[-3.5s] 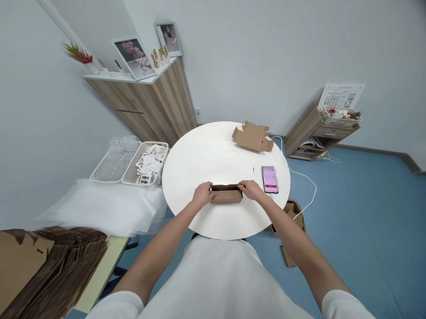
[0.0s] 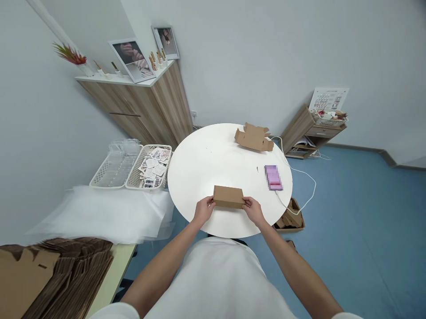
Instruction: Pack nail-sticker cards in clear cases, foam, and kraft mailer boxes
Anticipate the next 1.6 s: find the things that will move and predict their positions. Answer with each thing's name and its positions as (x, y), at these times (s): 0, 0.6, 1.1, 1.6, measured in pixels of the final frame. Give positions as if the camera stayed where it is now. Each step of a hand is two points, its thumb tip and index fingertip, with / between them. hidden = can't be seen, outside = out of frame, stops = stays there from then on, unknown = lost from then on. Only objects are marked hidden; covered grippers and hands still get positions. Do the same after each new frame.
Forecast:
folded kraft mailer box: (228, 198) (226, 208) (227, 207) (256, 215)
left hand: (214, 204)/(216, 198) (214, 212)/(211, 204) (214, 213)/(214, 205) (244, 221)/(242, 208)
right hand: (243, 206)/(242, 198) (240, 214)/(244, 208) (239, 217)/(242, 208) (268, 228)/(271, 223)

